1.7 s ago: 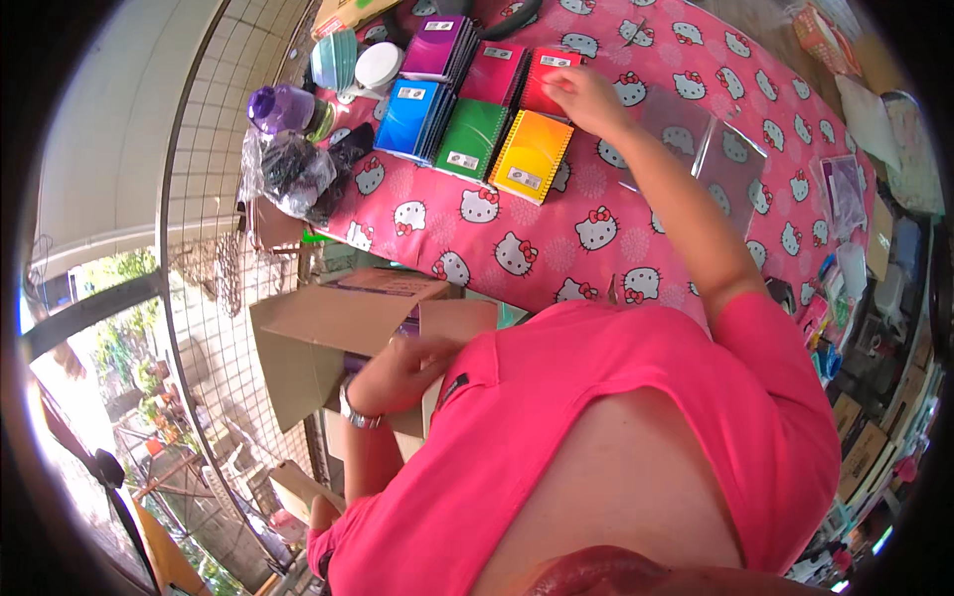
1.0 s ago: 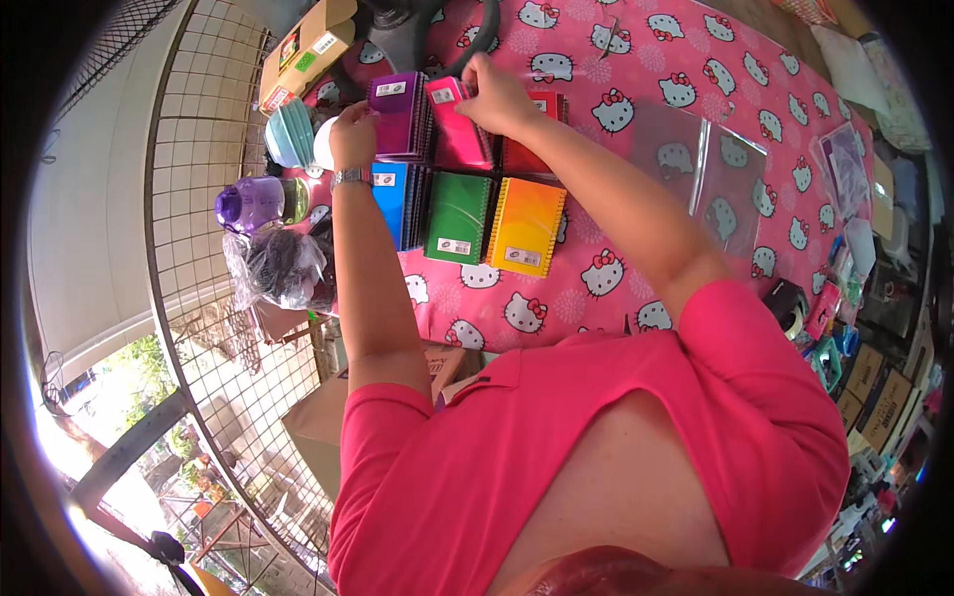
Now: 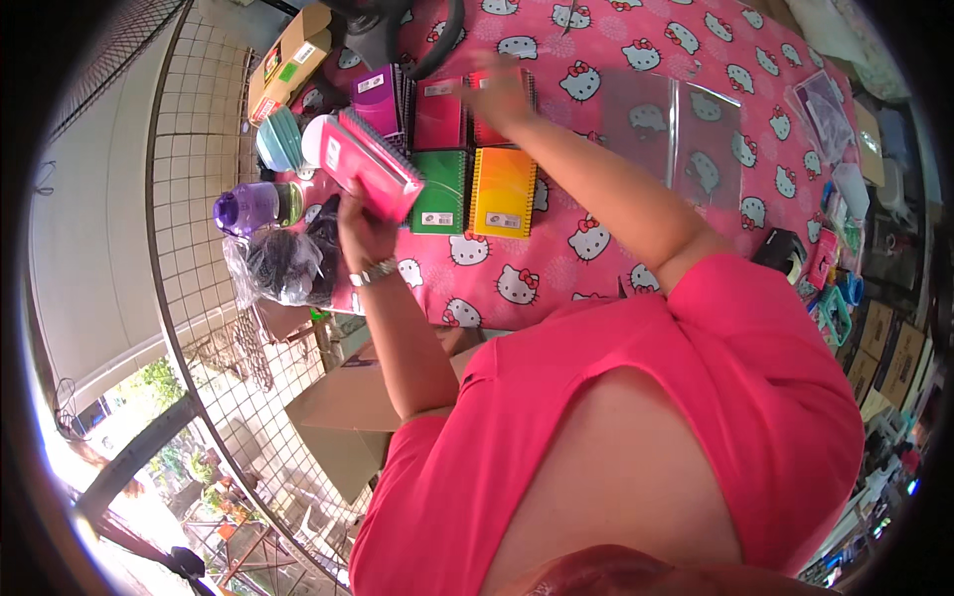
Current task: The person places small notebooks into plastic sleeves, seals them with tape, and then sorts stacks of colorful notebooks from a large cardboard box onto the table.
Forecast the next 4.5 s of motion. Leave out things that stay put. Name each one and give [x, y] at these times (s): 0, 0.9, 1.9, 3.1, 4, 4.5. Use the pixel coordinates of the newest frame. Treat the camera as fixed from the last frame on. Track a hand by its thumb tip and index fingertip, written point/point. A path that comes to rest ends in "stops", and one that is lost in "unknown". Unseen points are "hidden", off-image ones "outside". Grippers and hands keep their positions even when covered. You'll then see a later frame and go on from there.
bundle of small colorful spiral notebooks: [371, 164] [474, 300] [540, 395] outside [514, 533] [482, 469]
yellow spiral notebook: [504, 191] [510, 184] [539, 415] outside [555, 542] [517, 476]
blue spiral notebook: [367, 189] [367, 189] [367, 189] [367, 189] [354, 153] [398, 416]
left hand: [344, 181]/[355, 167] [438, 304]/[453, 280] [487, 429]/[501, 378] outside [510, 550]/[496, 528] [468, 497]/[465, 459]
right hand: [432, 102]/[457, 71] [512, 176]/[533, 141] [507, 400]/[501, 406] [329, 321]/[313, 299] [328, 193]/[327, 171] [422, 411]/[353, 381]

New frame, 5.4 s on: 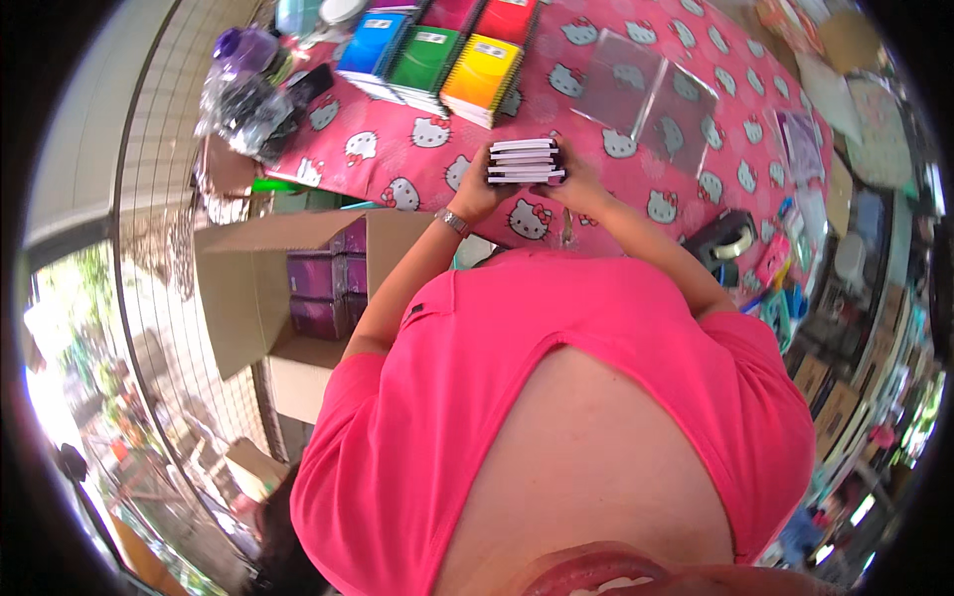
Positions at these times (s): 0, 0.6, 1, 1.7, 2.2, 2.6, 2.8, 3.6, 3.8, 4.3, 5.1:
bundle of small colorful spiral notebooks: [525, 162] [525, 178] [506, 169] [663, 254] [667, 248] [680, 256] [703, 261] [671, 258] [627, 255] [624, 235] [594, 198]
clear plastic sleeve: [680, 119] [680, 119] [680, 119] [683, 130] [664, 121] [672, 188] [647, 197] [622, 215] [638, 219] [639, 242] [629, 222]
left hand: [518, 189]/[506, 147] [521, 199]/[517, 165] [509, 195]/[516, 170] [678, 156]/[674, 146] [640, 89]/[634, 84] [595, 214]/[599, 208] [556, 245]/[563, 240] [570, 237]/[575, 226] [584, 243]/[593, 228] [541, 244]/[545, 242] [531, 259]/[539, 248]
right hand: [534, 190]/[541, 139] [522, 209]/[543, 159] [517, 193]/[540, 149] [648, 265]/[683, 253] [653, 261]/[688, 250] [665, 264]/[703, 265] [700, 265]/[729, 278] [703, 266]/[696, 260] [664, 258]/[641, 249] [656, 243]/[637, 241] [616, 195]/[610, 210]

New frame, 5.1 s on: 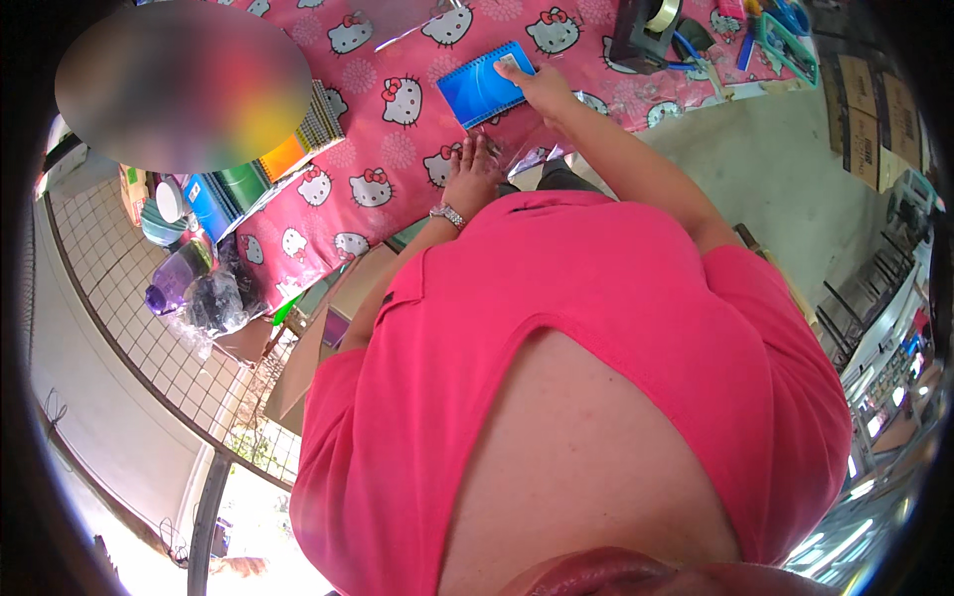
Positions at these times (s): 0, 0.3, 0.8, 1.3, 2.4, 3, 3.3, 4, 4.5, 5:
clear plastic sleeve: [499, 119] [499, 119] [499, 119] [498, 78] [496, 91] [527, 84] [533, 79] [505, 82] [487, 88] [507, 94]
left hand: [493, 185]/[493, 167] [489, 186]/[489, 170] [422, 124]/[418, 114] [531, 145]/[517, 99] [444, 95]/[441, 76] [482, 91]/[478, 84] [484, 100]/[478, 91] [470, 111]/[480, 81] [475, 118]/[480, 87] [488, 121]/[504, 89]
right hand: [498, 68]/[516, 77] [495, 69]/[535, 61] [521, 88]/[516, 76] [505, 39]/[510, 40] [497, 85]/[482, 61] [494, 145]/[492, 108] [504, 124]/[502, 87] [590, 73]/[587, 78] [491, 95]/[503, 81] [516, 73]/[506, 56]

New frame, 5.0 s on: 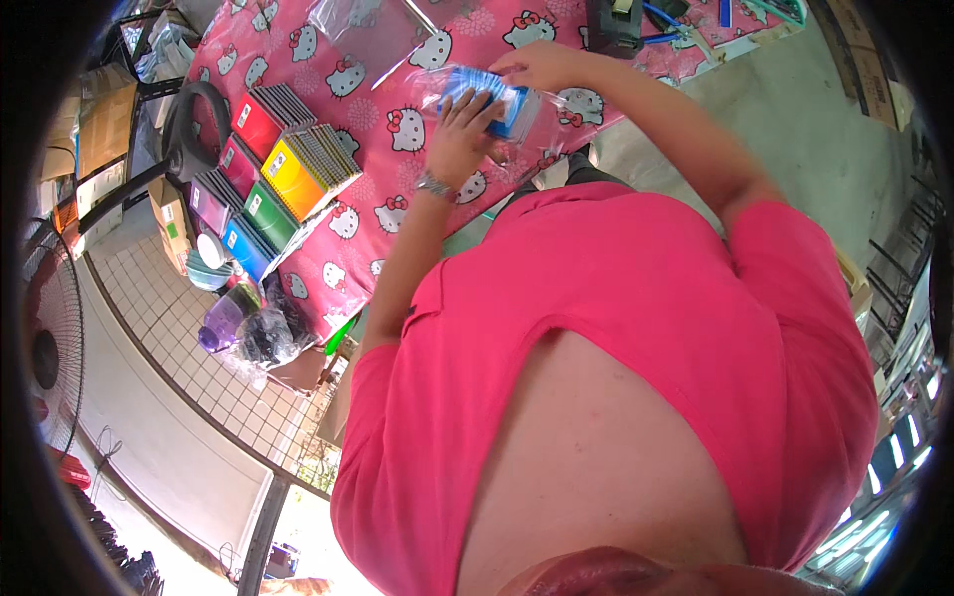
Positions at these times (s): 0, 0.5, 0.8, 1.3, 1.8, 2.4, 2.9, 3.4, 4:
left hand: [489, 132]/[496, 99] [472, 120]/[479, 96] [480, 113]/[478, 94] [482, 146]/[483, 120] [481, 120]/[469, 106] [473, 119]/[463, 97] [459, 149]/[451, 143] [481, 131]/[464, 105] [430, 108]/[438, 86]
right hand: [504, 81]/[493, 67] [515, 100]/[494, 85] [507, 108]/[494, 93] [515, 130]/[511, 112] [626, 25]/[626, 31] [473, 97]/[485, 87] [482, 137]/[452, 100] [517, 128]/[496, 69] [523, 98]/[505, 72]

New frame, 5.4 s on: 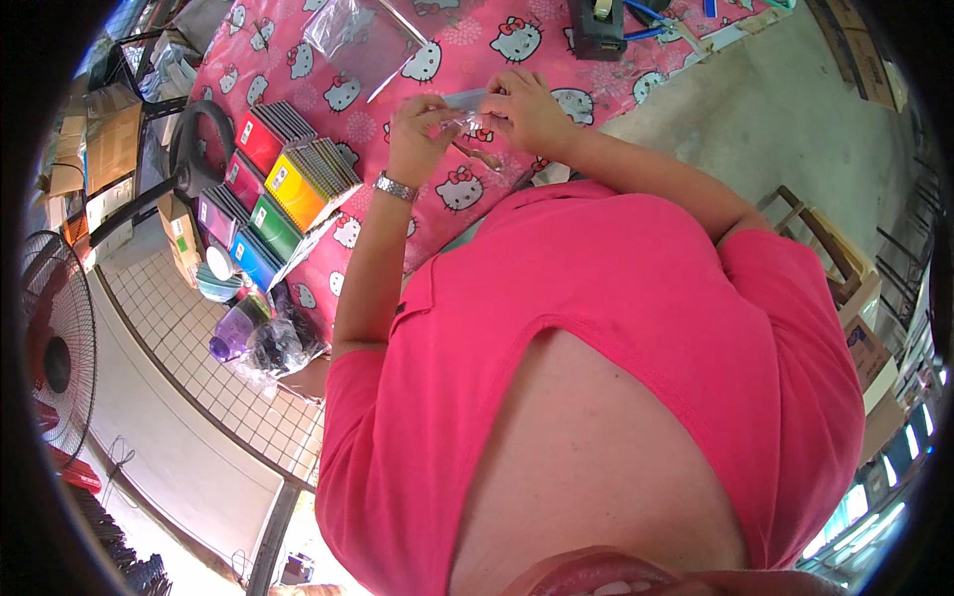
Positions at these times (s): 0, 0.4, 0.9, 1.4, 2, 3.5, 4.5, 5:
left hand: [455, 134]/[456, 110] [462, 120]/[454, 113] [462, 126]/[454, 95] [458, 128]/[457, 107] [466, 114]/[456, 104] [471, 126]/[457, 110] [477, 117]/[445, 78] [480, 134]/[448, 98]
right hand: [484, 124]/[485, 112] [573, 41]/[578, 40] [594, 75]/[595, 78] [480, 139]/[460, 106] [455, 73]/[442, 48] [469, 104]/[463, 87] [472, 93]/[472, 90] [497, 71]/[495, 60]

